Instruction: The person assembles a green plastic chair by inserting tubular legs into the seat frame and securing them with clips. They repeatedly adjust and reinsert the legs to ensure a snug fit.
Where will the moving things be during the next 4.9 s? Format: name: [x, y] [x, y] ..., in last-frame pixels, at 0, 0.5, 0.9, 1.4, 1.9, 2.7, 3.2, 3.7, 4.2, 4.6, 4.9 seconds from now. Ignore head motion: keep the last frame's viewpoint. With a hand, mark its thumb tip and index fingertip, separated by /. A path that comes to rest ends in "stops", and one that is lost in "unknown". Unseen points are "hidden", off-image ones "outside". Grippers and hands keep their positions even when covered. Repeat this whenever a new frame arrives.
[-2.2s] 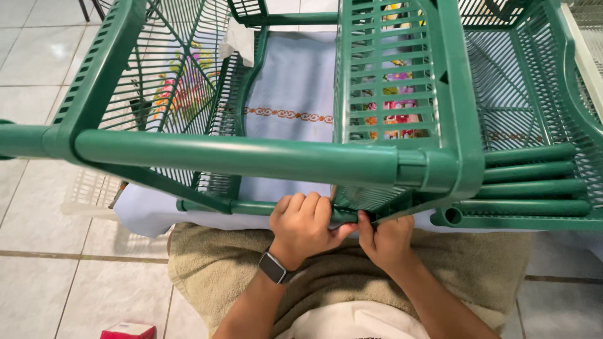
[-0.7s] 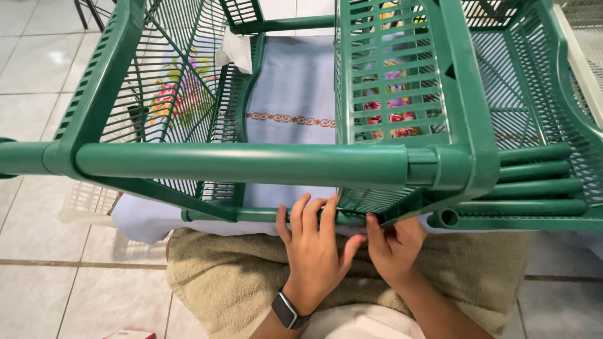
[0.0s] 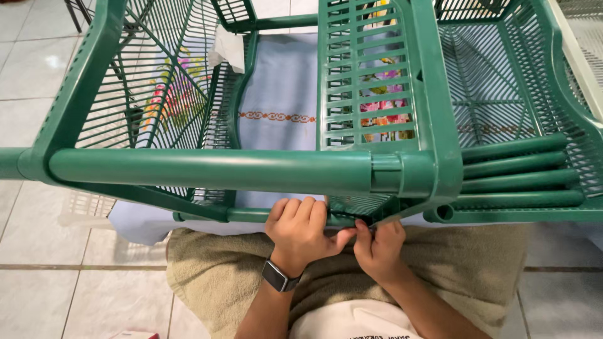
green slotted basket tray: [375, 104] [376, 105] [373, 107] [370, 109] [332, 129] [282, 157] [299, 162] [309, 161] [317, 146] [380, 134] [447, 120]
green basket tray with feet: [155, 94] [153, 96] [153, 96] [155, 96] [129, 85] [140, 87] stops
green plastic tube leg: [215, 169] [213, 171] [210, 173] [208, 175] [81, 139] [189, 194] stops
green plastic tube leg: [283, 216] [281, 217] [280, 217] [279, 218] [243, 216] hidden hidden hidden hidden [264, 222] [264, 222]
left hand: [357, 222]/[320, 209] [359, 224]/[321, 205] [360, 225]/[320, 206] [362, 223]/[321, 208] [321, 221]/[281, 217] [261, 228]/[281, 213] [163, 300]/[174, 235] [202, 310]/[202, 228] [229, 303]/[225, 259] [299, 289]/[284, 230] [366, 270]/[341, 201]
right hand: [361, 221]/[363, 216] [362, 219]/[364, 215] [361, 220]/[364, 216] [361, 222]/[364, 219] [371, 225]/[376, 210] [401, 244]/[397, 236] [411, 258]/[408, 252] [414, 284]/[444, 214] [427, 267]/[440, 217] [523, 246]/[537, 198] [590, 238]/outside

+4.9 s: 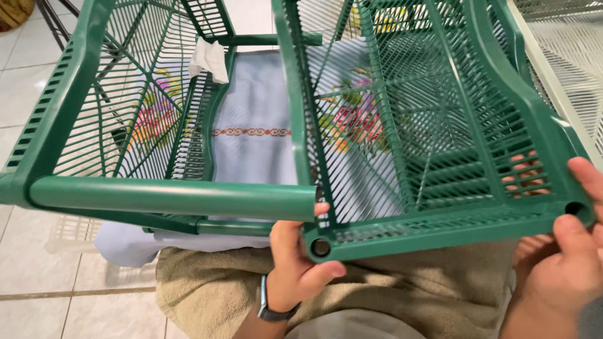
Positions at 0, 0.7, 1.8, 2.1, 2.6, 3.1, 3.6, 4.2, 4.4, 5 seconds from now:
green slotted basket tray: [415, 122] [482, 111] [474, 116] [475, 116] [467, 111] [461, 114] stops
green basket tray with feet: [122, 108] [122, 108] [122, 108] [122, 108] [122, 108] [122, 108] [122, 108] [122, 108] [122, 108] [134, 129]
green plastic tube leg: [174, 197] [174, 197] [174, 197] [174, 197] [174, 197] [174, 197] [174, 197] [174, 197] [174, 197] [276, 181]
left hand: [345, 271]/[320, 205] [442, 238]/[417, 178] [438, 228]/[418, 172] [432, 226]/[408, 168] [429, 238]/[439, 208] [397, 255]/[393, 213] [235, 258]/[218, 250] [233, 242]/[213, 238] [215, 247]/[188, 245] [184, 202]/[134, 172]
right hand: [556, 227]/[567, 171] outside/[601, 164] unknown

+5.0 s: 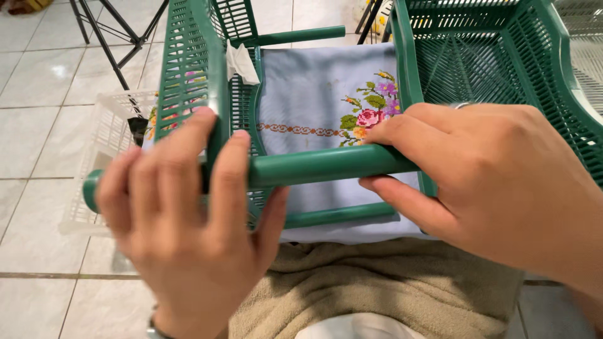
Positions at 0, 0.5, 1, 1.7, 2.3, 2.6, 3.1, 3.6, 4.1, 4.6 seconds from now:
green plastic tube leg: [363, 162] [353, 158] [369, 162] [371, 154] [370, 160] [370, 154] [365, 161] [370, 165] [382, 165] [376, 156]
left hand: [279, 174]/[235, 140] [252, 164]/[222, 117] [237, 170]/[228, 122] [249, 175]/[243, 124] [247, 175]/[238, 121] [243, 176]/[234, 118] [246, 170]/[239, 119] [248, 180]/[249, 150] [247, 169]/[251, 156] [246, 161]/[249, 146]
right hand: [379, 183]/[382, 139] [333, 189]/[376, 178] [342, 184]/[365, 161] [326, 173]/[356, 148] [351, 182]/[371, 160] [329, 138]/[368, 144] [358, 189]/[379, 191] [357, 153]/[394, 156] [373, 195]/[397, 184] [374, 137]/[415, 144]

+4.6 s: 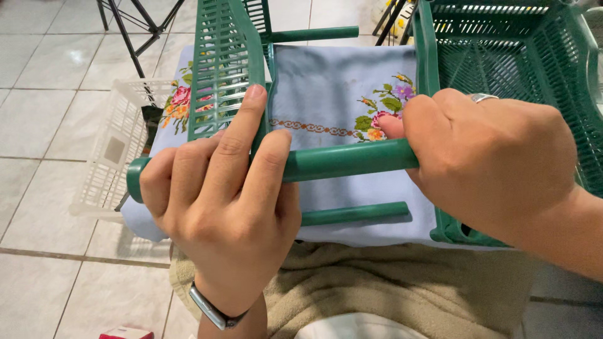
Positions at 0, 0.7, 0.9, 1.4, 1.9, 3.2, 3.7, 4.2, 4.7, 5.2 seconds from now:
green basket tray with feet: [231, 99] [231, 98] [231, 97] [231, 93] [233, 94] [244, 103] stops
green plastic tube leg: [400, 154] [399, 162] [400, 165] [398, 161] [394, 165] [441, 181] [504, 178] [509, 204] [510, 230] [563, 222]
left hand: [272, 150]/[277, 135] [270, 148]/[276, 135] [269, 153]/[280, 137] [270, 158]/[275, 137] [271, 153]/[275, 141] [378, 207]/[408, 179] [457, 183]/[498, 159] [490, 198]/[495, 184] [524, 230]/[467, 215] [539, 259]/[533, 201]
right hand: [399, 136]/[442, 145] [407, 181]/[427, 156] [403, 169]/[441, 154] [379, 196]/[400, 144] [372, 188]/[405, 148] [486, 188]/[483, 147] [573, 191]/[549, 152] [568, 218]/[535, 186] [550, 227]/[521, 206] [547, 216]/[537, 187]

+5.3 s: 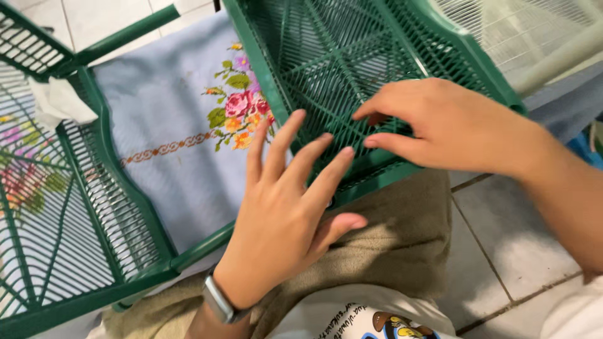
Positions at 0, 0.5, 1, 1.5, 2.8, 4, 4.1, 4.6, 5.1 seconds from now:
green basket tray with feet: [47, 184] [47, 184] [47, 184] [36, 181] [35, 188] [14, 189] [38, 175] outside outside
green plastic tube leg: [217, 240] [217, 240] [217, 240] [232, 222] [232, 233] [285, 183] [284, 180] [284, 194] [278, 202]
left hand: [368, 220]/[348, 150] [264, 257]/[215, 202] [175, 335]/[163, 322] [183, 271]/[107, 284] [172, 278]/[112, 289] [79, 328]/[91, 328] [83, 330]/[79, 332] [123, 322]/[113, 312] [123, 328]/[118, 315]
right hand: [370, 145]/[362, 117] [311, 184]/[301, 152] [236, 269]/[214, 244] [205, 257]/[193, 232] [202, 269]/[194, 247] [242, 226]/[248, 207] [242, 226]/[244, 207] [246, 243]/[238, 220] [220, 232]/[246, 225]

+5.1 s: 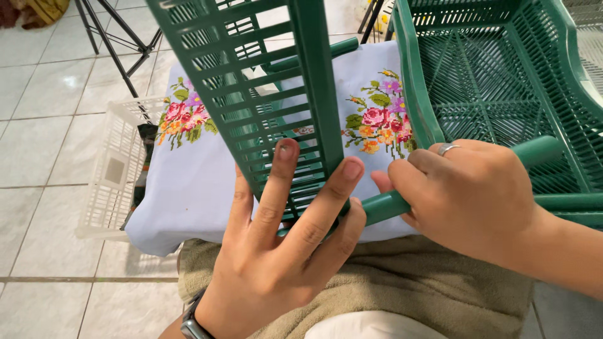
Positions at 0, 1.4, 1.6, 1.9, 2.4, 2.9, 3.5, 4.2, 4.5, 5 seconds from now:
green basket tray with feet: [264, 108] [261, 109] [263, 109] [251, 107] [253, 106] [246, 110] [249, 108] [258, 113] [236, 112] [203, 127]
green plastic tube leg: [457, 180] [447, 185] [448, 188] [455, 186] [449, 186] [449, 187] [444, 188] [439, 193] [435, 195] [444, 191]
left hand: [338, 217]/[344, 205] [334, 219]/[336, 209] [329, 216]/[337, 211] [327, 211]/[336, 207] [328, 218]/[335, 210] [325, 220]/[334, 210] [325, 221]/[332, 213] [323, 220]/[330, 211] [312, 227]/[321, 218] [289, 234]/[300, 233]
right hand: [390, 190]/[420, 189] [396, 228]/[393, 200] [399, 222]/[403, 205] [387, 193]/[413, 191] [396, 216]/[397, 178] [404, 192]/[403, 185] [386, 228]/[385, 192] [370, 240]/[360, 190] [371, 239]/[372, 208] [395, 230]/[397, 200]

